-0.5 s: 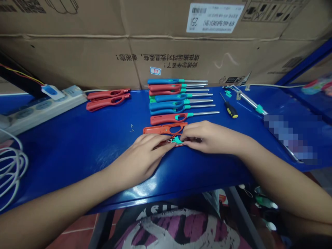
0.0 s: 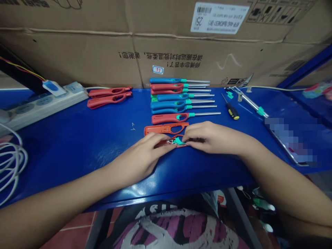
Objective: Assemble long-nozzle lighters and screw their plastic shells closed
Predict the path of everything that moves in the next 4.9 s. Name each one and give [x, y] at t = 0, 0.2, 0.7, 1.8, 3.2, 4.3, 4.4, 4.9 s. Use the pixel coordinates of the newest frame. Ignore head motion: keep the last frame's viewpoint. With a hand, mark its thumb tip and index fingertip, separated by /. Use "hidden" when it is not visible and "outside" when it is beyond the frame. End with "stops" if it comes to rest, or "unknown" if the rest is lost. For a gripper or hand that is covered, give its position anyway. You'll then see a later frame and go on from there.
orange long-nozzle lighter: [175, 142] [175, 141] [174, 143] [174, 144] [171, 132] [168, 136] [166, 131] [167, 135]
orange shell cover half: [167, 129] [167, 129] [167, 129] [174, 143] [171, 130] [168, 135] [166, 130] [166, 135]
left hand: [161, 152]/[178, 146] [161, 152]/[178, 146] [161, 141]/[170, 129] [165, 151]/[168, 141] [160, 138]/[162, 136] [163, 146]/[166, 139] [161, 142]/[163, 134] [162, 144]/[164, 143]
right hand: [188, 144]/[183, 147] [188, 142]/[182, 145] [187, 130]/[187, 129] [186, 148]/[184, 138] [185, 134]/[186, 129] [185, 138]/[179, 125] [196, 127]/[192, 110] [188, 132]/[184, 130]

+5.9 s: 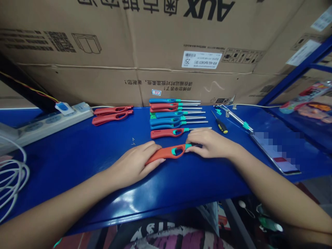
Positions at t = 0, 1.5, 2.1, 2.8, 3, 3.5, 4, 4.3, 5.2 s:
orange long-nozzle lighter: [169, 153] [173, 160] [171, 158] [173, 150] [175, 150] [178, 156] stops
black and yellow screwdriver: [221, 125] [155, 131] [150, 130] [182, 121] [185, 122] [185, 124] [184, 128] [184, 128] [175, 126]
left hand: [164, 161]/[162, 155] [164, 169]/[166, 158] [164, 167]/[166, 158] [163, 155]/[161, 144] [165, 160]/[163, 148] [165, 164]/[168, 152] [164, 160]/[164, 155] [162, 156]/[164, 158] [167, 164]/[168, 150]
right hand: [185, 151]/[188, 150] [156, 130]/[156, 128] [151, 127]/[152, 127] [184, 104]/[185, 118] [181, 112]/[185, 122] [179, 115]/[185, 126] [184, 109]/[188, 123] [183, 110]/[187, 124] [170, 134]/[175, 107]

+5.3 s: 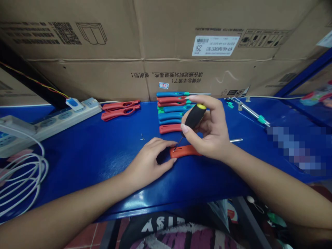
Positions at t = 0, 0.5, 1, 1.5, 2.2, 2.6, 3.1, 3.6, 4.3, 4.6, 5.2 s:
black and yellow screwdriver: [192, 120] [189, 124] [183, 128] [185, 129] [184, 126] [188, 127] [185, 126] [190, 131] [182, 132] [184, 131] [183, 134]
left hand: [176, 159]/[178, 145] [175, 159]/[179, 148] [174, 160]/[180, 150] stops
right hand: [183, 129]/[187, 99] [180, 134]/[182, 106] [176, 143]/[173, 112] [180, 136]/[171, 113] [190, 126]/[175, 109] [186, 130]/[175, 109] [190, 125]/[174, 109] [181, 139]/[172, 119] [187, 135]/[171, 115] [189, 131]/[174, 112] [188, 134]/[171, 120]

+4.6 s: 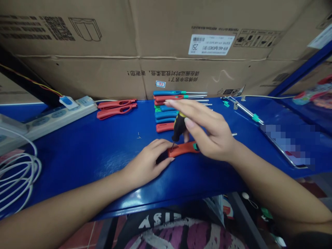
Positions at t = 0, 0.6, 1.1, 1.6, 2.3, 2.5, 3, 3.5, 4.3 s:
orange long-nozzle lighter: [185, 148] [185, 148] [183, 150] [183, 149] [178, 151] [180, 150] [179, 149] [184, 147] [175, 101]
black and yellow screwdriver: [178, 128] [178, 131] [183, 130] [175, 132] [176, 136] [176, 129] [175, 126] [212, 106] [223, 105]
left hand: [173, 158]/[178, 148] [173, 158]/[178, 149] [173, 157]/[178, 150] [174, 158]/[178, 150] [174, 158]/[175, 151] [173, 158]/[175, 151] [174, 158]/[177, 149] [170, 158]/[177, 145] [165, 106]/[165, 105]
right hand: [184, 128]/[169, 110] [182, 131]/[166, 117] [180, 137]/[170, 118] [180, 135]/[164, 120] [170, 146]/[166, 127] [174, 134]/[167, 117] [174, 130]/[163, 114] [197, 101]/[206, 99] [220, 102]/[215, 99]

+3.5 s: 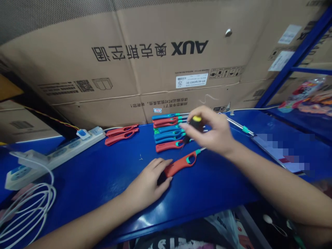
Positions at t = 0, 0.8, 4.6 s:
orange long-nozzle lighter: [182, 164] [169, 124] [167, 126]
black and yellow screwdriver: [193, 129] [213, 122] hidden
left hand: [169, 176]/[175, 163] [162, 129]/[162, 128] unknown
right hand: [181, 127]/[188, 124] [209, 119]/[206, 117] [203, 118]/[201, 110]

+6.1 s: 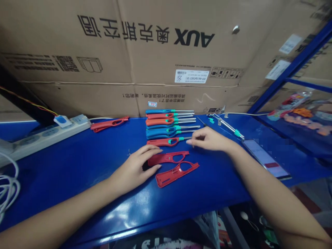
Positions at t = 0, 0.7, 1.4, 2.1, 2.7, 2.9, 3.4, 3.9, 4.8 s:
red shell base half: [175, 174] [171, 173] [165, 174] [165, 174] [165, 174] [165, 174] [176, 172] [177, 172] [168, 169]
metal nozzle tube with wires: [230, 128] [220, 109] [169, 159] [168, 167] [180, 161] [188, 168] [191, 168] [193, 172] [186, 168]
left hand: [160, 165]/[166, 152] [158, 180]/[167, 166] [155, 162]/[158, 158] [162, 173]/[163, 171] [159, 159]/[167, 161] [166, 170]/[170, 165] [168, 170]/[173, 166] [169, 172]/[178, 168] [159, 167]/[168, 165]
right hand: [188, 142]/[196, 146] [220, 116]/[224, 116] [167, 163]/[170, 162] [169, 169]/[170, 168] [180, 162]/[197, 164] [186, 170]/[200, 171] [198, 168]/[195, 167] [200, 172]/[196, 171] [194, 169]/[190, 168]

